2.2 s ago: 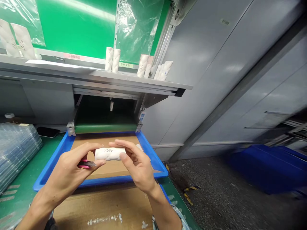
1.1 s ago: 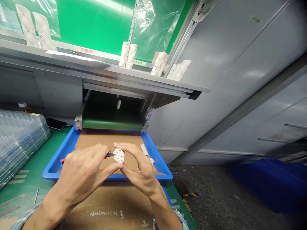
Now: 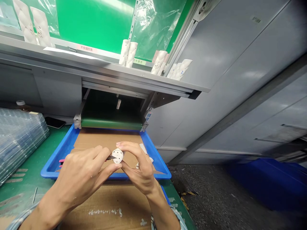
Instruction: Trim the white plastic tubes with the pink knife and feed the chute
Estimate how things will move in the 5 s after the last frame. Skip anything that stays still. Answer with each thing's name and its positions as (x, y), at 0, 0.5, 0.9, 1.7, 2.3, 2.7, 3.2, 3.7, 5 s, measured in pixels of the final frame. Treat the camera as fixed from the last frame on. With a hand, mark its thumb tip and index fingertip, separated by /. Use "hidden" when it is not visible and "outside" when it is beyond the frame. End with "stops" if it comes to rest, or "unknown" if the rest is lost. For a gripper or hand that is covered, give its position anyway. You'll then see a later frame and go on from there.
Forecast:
pink utility knife: (87, 159) (87, 158) (86, 159) (89, 161) (90, 162) (90, 162) (89, 160) (86, 157) (101, 154)
white plastic tube: (118, 155) (117, 155) (117, 156) (120, 157) (122, 159) (121, 158) (115, 155) (116, 157) (124, 156)
left hand: (116, 163)/(105, 162) (115, 161)/(105, 159) (114, 161)/(104, 160) (117, 165)/(106, 165) (118, 166)/(107, 165) (118, 165)/(107, 169) (114, 160)/(105, 164) (115, 161)/(103, 160) (111, 160)/(121, 149)
right hand: (118, 158)/(118, 148) (119, 161)/(116, 147) (118, 161)/(118, 149) (118, 159)/(124, 155) (120, 160)/(127, 159) (120, 160)/(127, 159) (113, 164)/(113, 147) (115, 163)/(111, 146) (122, 153)/(124, 149)

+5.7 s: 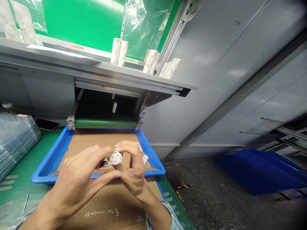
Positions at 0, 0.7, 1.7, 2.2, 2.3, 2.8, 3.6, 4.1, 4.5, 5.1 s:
pink utility knife: (98, 165) (97, 158) (80, 166) (78, 162) (78, 162) (78, 162) (80, 159) (79, 159) (79, 159) (84, 161)
white plastic tube: (116, 159) (117, 153) (114, 156) (111, 155) (111, 155) (111, 157) (111, 159) (112, 161) (111, 161) (117, 165)
left hand: (113, 166)/(113, 152) (101, 157)/(100, 162) (111, 162)/(101, 169) (111, 161)/(98, 166) (111, 161)/(97, 167) (111, 163)/(98, 166) (114, 162)/(99, 165) (114, 163)/(100, 166) (114, 164)/(99, 166) (101, 161)/(90, 166)
right hand: (112, 156)/(116, 150) (113, 158)/(115, 145) (116, 156)/(115, 150) (112, 161)/(109, 147) (112, 162)/(107, 147) (112, 163)/(105, 148) (114, 164)/(106, 148) (115, 166)/(105, 150) (113, 166)/(106, 151) (113, 172)/(116, 157)

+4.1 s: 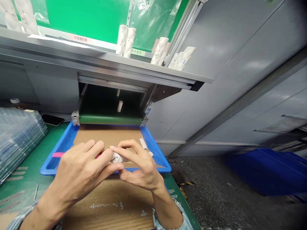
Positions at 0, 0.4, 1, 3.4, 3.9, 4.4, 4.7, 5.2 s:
pink utility knife: (83, 155) (84, 155) (89, 157) hidden (112, 114) (120, 112) (103, 147) (93, 146)
white plastic tube: (118, 158) (116, 157) (123, 162) outside hidden hidden hidden hidden
white plastic tube: (120, 106) (120, 106) (120, 106) (120, 106) (120, 106) (129, 114) (123, 136) (115, 138)
left hand: (119, 160)/(104, 162) (120, 161)/(103, 162) (106, 158)/(95, 162) unknown
right hand: (120, 163)/(110, 147) (118, 162)/(111, 147) (118, 169)/(121, 154) outside outside (227, 209)/(218, 198) (169, 154)/(167, 140) (125, 141)/(120, 130)

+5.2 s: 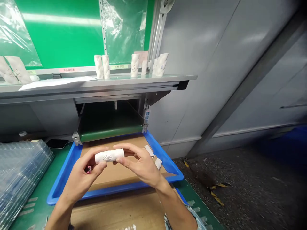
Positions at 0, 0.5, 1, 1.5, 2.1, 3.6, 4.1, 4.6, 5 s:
pink utility knife: (89, 169) (88, 171) (89, 170) (89, 171) (88, 172) (82, 173) (83, 173) (84, 176) (86, 176)
white plastic tube: (110, 156) (109, 158) (110, 158) (112, 160) (111, 160) (112, 167) (111, 165) (113, 165) (115, 165)
left hand: (105, 161)/(105, 150) (105, 164)/(106, 153) (107, 164)/(108, 153) (107, 165)/(109, 156) (106, 166)/(107, 155) (108, 171)/(101, 170) (107, 170)/(102, 168) (109, 173)/(101, 174) (111, 172)/(103, 170)
right hand: (115, 160)/(112, 149) (117, 161)/(112, 148) (115, 164)/(112, 150) (114, 166)/(112, 153) (114, 168)/(112, 145) (115, 169)/(104, 161) (115, 169)/(106, 160) (114, 168)/(107, 156) (114, 166)/(113, 159)

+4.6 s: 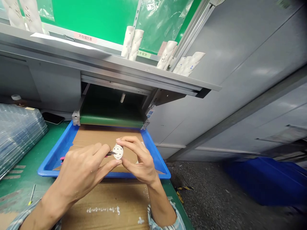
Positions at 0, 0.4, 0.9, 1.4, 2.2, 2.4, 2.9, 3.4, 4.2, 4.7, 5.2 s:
pink utility knife: (88, 156) (90, 156) (90, 159) (91, 160) (96, 150) (97, 148) (89, 153) (85, 155) (98, 168) (88, 157) (86, 156)
left hand: (116, 159)/(104, 158) (118, 158)/(107, 155) (118, 158)/(106, 160) (117, 158)/(105, 166) (107, 151)/(116, 139) (109, 152)/(119, 139) (109, 153)/(117, 142) (106, 152)/(116, 143) (115, 161)/(117, 151) (116, 157)/(105, 155) (118, 156)/(103, 157)
right hand: (119, 155)/(117, 142) (119, 153)/(123, 147) (121, 152)/(126, 149) (120, 152)/(126, 149) (119, 153)/(120, 139) (120, 152)/(121, 142) (121, 151)/(118, 143) (121, 152)/(118, 143) (123, 152)/(120, 132) (117, 151)/(121, 143) (118, 153)/(119, 145)

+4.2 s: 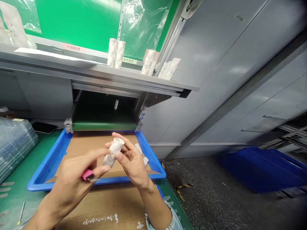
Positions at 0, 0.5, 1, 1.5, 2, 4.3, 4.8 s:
pink utility knife: (89, 175) (79, 164) (77, 164) (77, 165) (97, 167) hidden hidden
left hand: (106, 165)/(108, 155) (107, 162)/(97, 161) (109, 160)/(95, 163) (107, 161)/(92, 169) (111, 168)/(108, 151) unknown
right hand: (114, 156)/(110, 136) (109, 155)/(112, 147) (110, 157)/(110, 149) (110, 156)/(110, 149) (120, 143)/(117, 134) (116, 138)/(116, 136) (114, 106)/(118, 105)

